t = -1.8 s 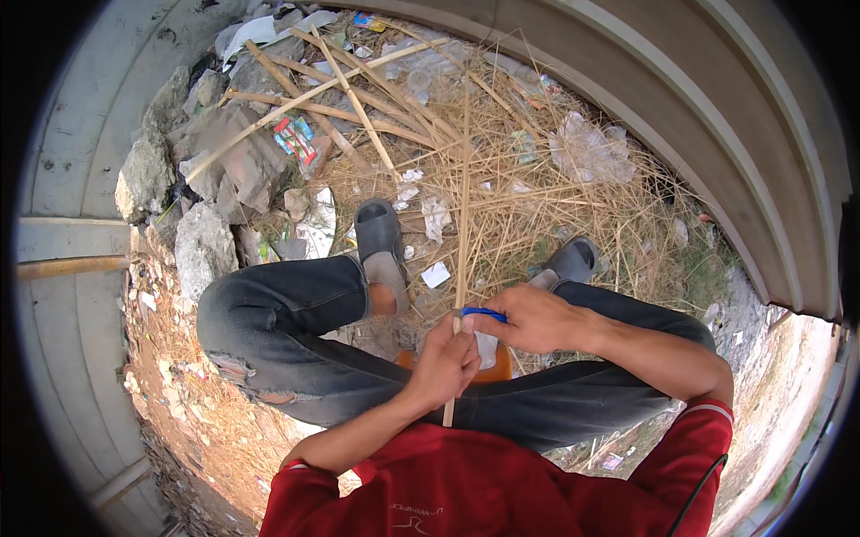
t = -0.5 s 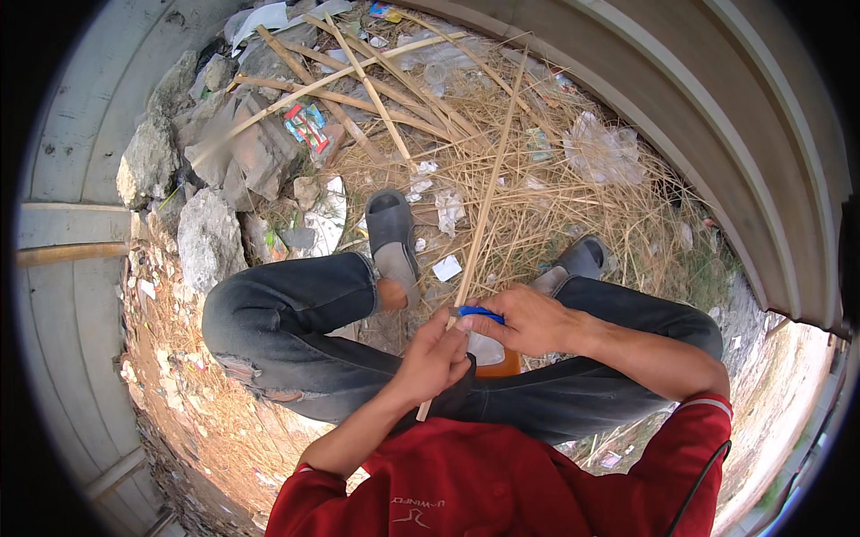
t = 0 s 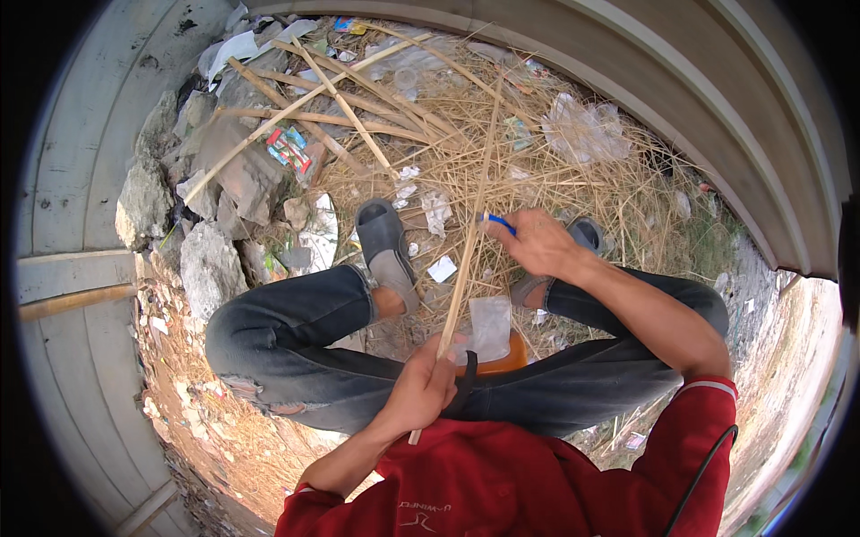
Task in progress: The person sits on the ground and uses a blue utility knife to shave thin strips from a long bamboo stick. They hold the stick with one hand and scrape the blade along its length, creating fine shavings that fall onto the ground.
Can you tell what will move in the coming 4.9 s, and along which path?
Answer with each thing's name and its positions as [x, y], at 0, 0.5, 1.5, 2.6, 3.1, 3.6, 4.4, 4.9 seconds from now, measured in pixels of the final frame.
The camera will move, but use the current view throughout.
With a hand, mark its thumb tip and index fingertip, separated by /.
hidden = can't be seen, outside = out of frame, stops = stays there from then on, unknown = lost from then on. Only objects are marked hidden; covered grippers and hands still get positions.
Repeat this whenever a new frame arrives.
long bamboo strip: [472, 242] [459, 225] [534, 218] [454, 238] [489, 215] [463, 217] [533, 269] [469, 242]
blue utility knife: [500, 223] [481, 282] [526, 191] [468, 317] [547, 179] [478, 307] [606, 154] [622, 140]
left hand: [455, 361]/[465, 348] [435, 350]/[456, 340] [453, 377]/[471, 364] [446, 343]/[457, 340] [451, 384]/[469, 367] [444, 344]/[459, 330] [436, 418]/[451, 403] [415, 390]/[431, 377]
right hand: [496, 221]/[523, 240] [471, 292]/[498, 294] [521, 193]/[542, 214] [465, 322]/[488, 317] [534, 181]/[554, 203] [470, 320]/[495, 307] [602, 150]/[614, 173] [617, 138]/[625, 161]

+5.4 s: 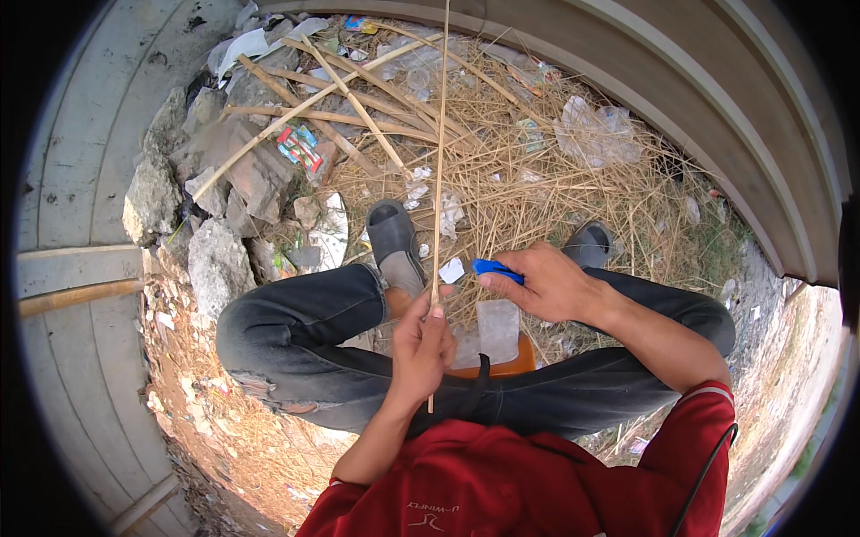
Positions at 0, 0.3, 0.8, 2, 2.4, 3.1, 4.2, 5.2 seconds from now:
long bamboo strip: [438, 201] [447, 205] [460, 227] [534, 253] [576, 263] [509, 216] [485, 237] [572, 191]
blue utility knife: [496, 270] [475, 306] [469, 303] [585, 162] [667, 159] [573, 141] [499, 321] [608, 171]
left hand: [438, 308]/[452, 291] [451, 314]/[460, 302] [449, 328]/[455, 308] [456, 394]/[468, 380] [435, 434]/[451, 423] [451, 367]/[477, 357] [468, 340]/[493, 335] [485, 386]/[507, 374]
right hand: [487, 280]/[506, 281] [471, 319]/[479, 308] [467, 307]/[489, 301] [582, 167]/[593, 190] [667, 154]/[663, 177] [572, 119]/[555, 145] [496, 331]/[517, 328] [613, 148]/[573, 160]

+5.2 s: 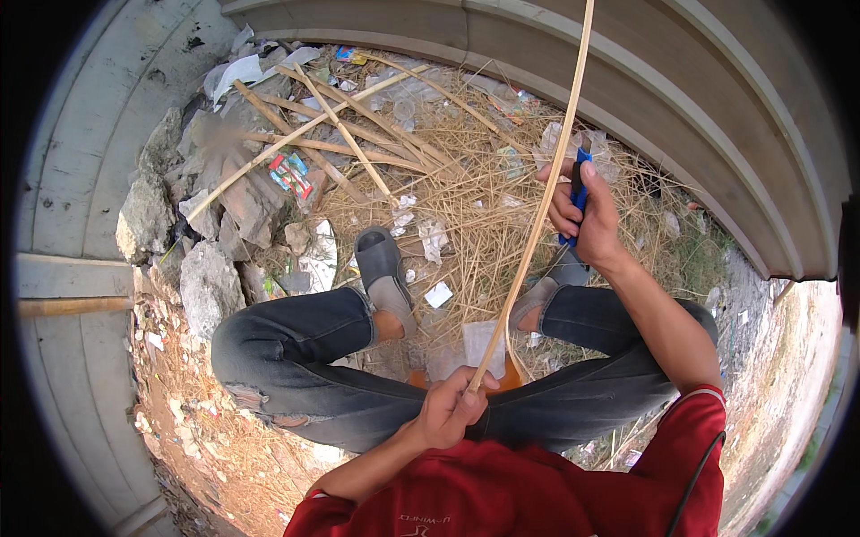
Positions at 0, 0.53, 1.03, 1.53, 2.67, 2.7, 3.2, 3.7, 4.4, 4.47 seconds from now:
long bamboo strip: [544, 208] [511, 93] [502, 69] [501, 73] [488, 129] [491, 133] [600, 180] [106, 276] [205, 205] [207, 192]
blue utility knife: [578, 188] [598, 45] [569, 157] [517, 136] [500, 227] [502, 219] [695, 81] [709, 256] hidden hidden
left hand: [472, 395]/[492, 384] [489, 219]/[495, 171] [487, 206]/[482, 149] [482, 232]/[470, 173] [456, 301]/[473, 290] [458, 303]/[474, 291] [484, 395]/[493, 387] [272, 368]/[289, 341] [262, 249]/[275, 226] [260, 240]/[264, 215]
right hand: [581, 166]/[545, 180] [530, 67]/[528, 76] [554, 181]/[574, 165] [515, 157]/[541, 153] [496, 244]/[521, 230] [496, 241]/[520, 226] [690, 87]/[678, 118] [689, 259]/[685, 255] [533, 399]/[537, 409] [530, 397]/[535, 408]

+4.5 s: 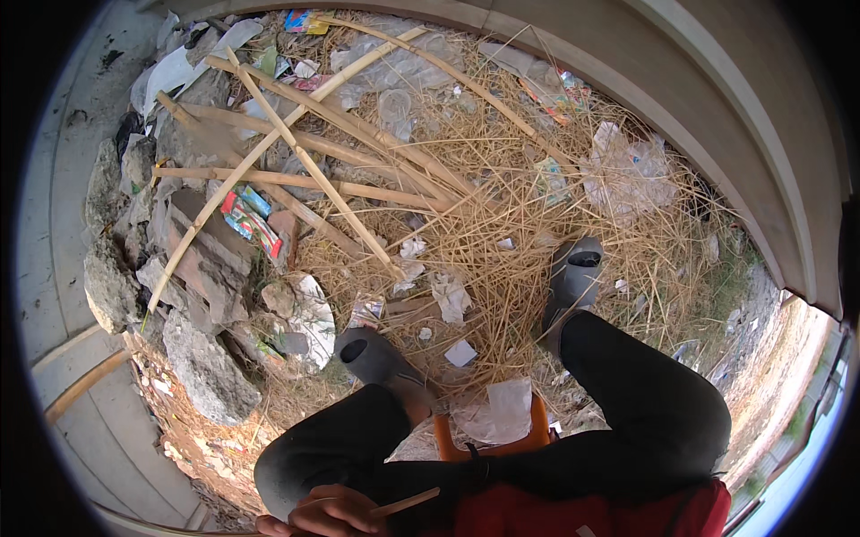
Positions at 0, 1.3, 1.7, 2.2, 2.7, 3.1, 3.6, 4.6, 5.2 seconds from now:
long bamboo strip: [202, 532] outside outside outside outside [345, 451] [327, 469] [452, 375] [464, 319]
blue utility knife: hidden hidden hidden [769, 182] hidden [295, 435] [288, 423] [484, 10] [581, 47]
orange plastic stool: [497, 447] [527, 415] [531, 413] [536, 402] stops
left hand: outside/[277, 527] outside outside/[334, 535] outside/[379, 530] outside [388, 531]/[392, 471] [364, 512]/[361, 450] [457, 501]/[480, 460] outside/[491, 505]
right hand: [551, 427]/[555, 434] [563, 385]/[576, 392] [600, 354]/[611, 356] [738, 208]/[735, 191] unknown

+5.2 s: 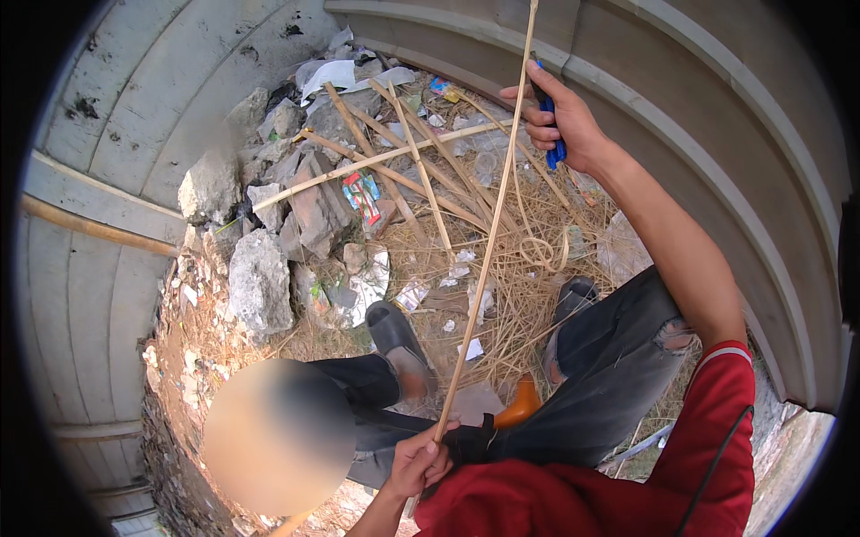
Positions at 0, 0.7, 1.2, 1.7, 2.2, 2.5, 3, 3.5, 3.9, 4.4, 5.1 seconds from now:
long bamboo strip: [494, 228] [453, 250] [430, 240] [426, 241] [438, 243] [465, 247] [456, 248] [463, 257] [481, 269] [490, 263] [501, 259]
blue utility knife: [548, 114] [490, 163] [457, 175] [478, 264] [471, 230] [507, 139] [589, 101] [502, 114] [527, 117] [536, 117] [556, 101]
left hand: [430, 443]/[457, 421] [449, 291]/[455, 247] [415, 313]/[424, 274] [423, 291]/[428, 247] [438, 296]/[441, 255] [452, 316]/[458, 278] [429, 351]/[440, 313] [429, 336]/[402, 279] unknown
right hand: [535, 68]/[514, 100] [459, 152]/[455, 187] [441, 190]/[451, 219] [468, 287]/[490, 271] [465, 254]/[491, 239] [489, 151]/[514, 158] [577, 96]/[594, 111] [467, 112]/[467, 133] [492, 111]/[494, 135] [502, 112]/[505, 137] [524, 96]/[522, 117]

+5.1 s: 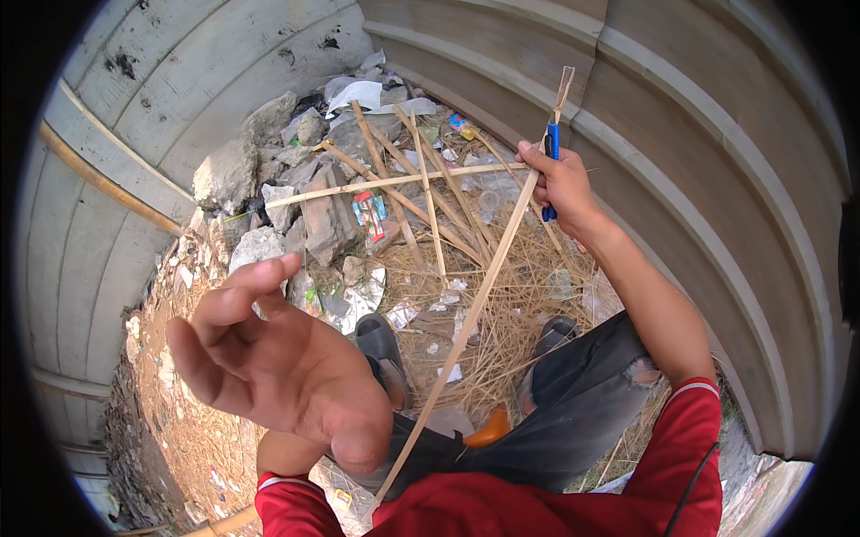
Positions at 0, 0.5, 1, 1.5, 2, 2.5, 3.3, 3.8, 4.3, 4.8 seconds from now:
long bamboo strip: [486, 285] [468, 258] [405, 278] [396, 284] [394, 289] [465, 247] [402, 253] [445, 257] [423, 260] [437, 260]
blue utility knife: [551, 150] [555, 156] [429, 313] [418, 324] [496, 165] [487, 182] [423, 348] [477, 171] [458, 213] [459, 218]
left hand: [407, 419]/[226, 304] [432, 419]/[442, 399] [404, 337]/[419, 310] [405, 339]/[410, 315] [400, 367]/[411, 339] [447, 378]/[445, 348] [393, 356]/[412, 326] [408, 400]/[429, 374] [401, 400]/[419, 373] [429, 390]/[432, 357]
right hand: [524, 144]/[520, 162] [551, 122]/[521, 151] [422, 325]/[443, 314] [417, 325]/[441, 312] [483, 170]/[486, 198] [454, 188]/[453, 208] [418, 362]/[438, 350] [465, 179]/[492, 198] [435, 226]/[456, 244] [428, 237]/[440, 242]

